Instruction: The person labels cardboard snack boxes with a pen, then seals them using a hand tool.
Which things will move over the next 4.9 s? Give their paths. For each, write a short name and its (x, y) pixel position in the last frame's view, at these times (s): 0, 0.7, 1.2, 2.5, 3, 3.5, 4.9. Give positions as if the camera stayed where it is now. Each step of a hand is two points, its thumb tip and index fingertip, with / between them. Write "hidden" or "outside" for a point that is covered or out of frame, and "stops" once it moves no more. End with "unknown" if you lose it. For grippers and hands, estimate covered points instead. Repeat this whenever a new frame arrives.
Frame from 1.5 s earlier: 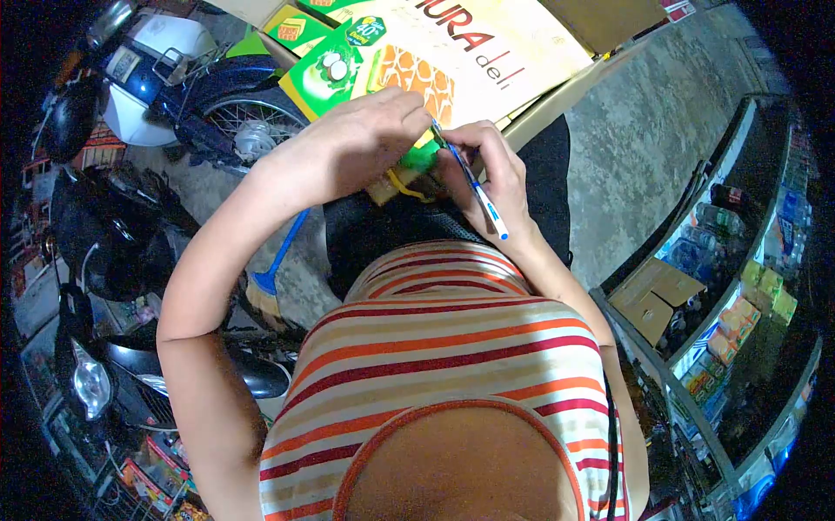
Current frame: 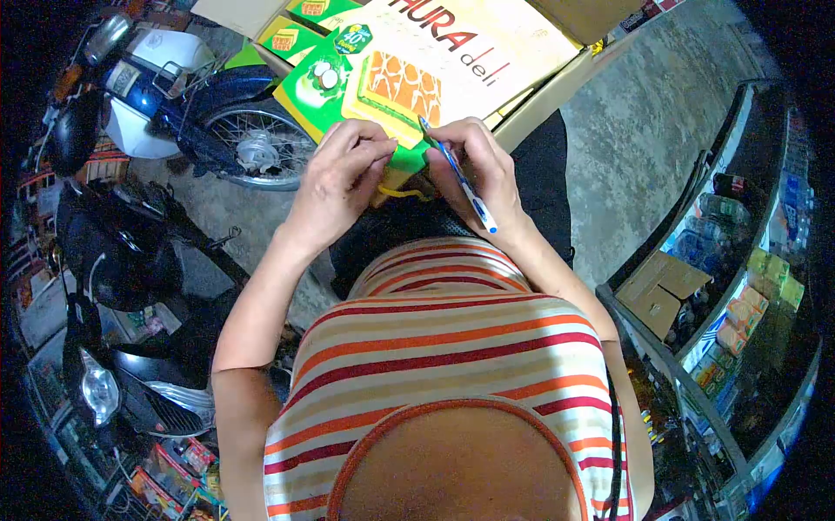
blue and white ballpoint pen: (459, 175) (454, 180) (447, 185) (453, 188) (438, 195) stops
left hand: (378, 163)/(393, 143) (376, 167)/(386, 142) (379, 153)/(382, 141) (385, 145)/(383, 136) (388, 138)/(385, 129) (386, 140)/(383, 131) (393, 133)/(392, 123)
right hand: (431, 155)/(435, 134) (427, 160)/(433, 141) (412, 170)/(426, 160) (420, 169)/(428, 150) (411, 176)/(415, 161) stops

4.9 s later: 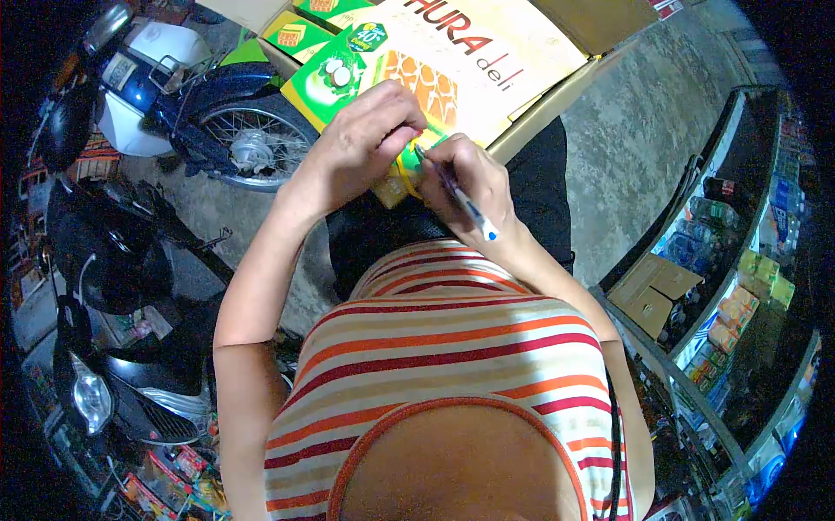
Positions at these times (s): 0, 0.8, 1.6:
blue and white ballpoint pen: (455, 191) (472, 171) (475, 177)
left hand: (412, 134)/(412, 124) (400, 152)/(401, 141) (400, 151)/(397, 140)
right hand: (423, 175)/(437, 164) (427, 156)/(448, 153) (430, 160)/(447, 155)

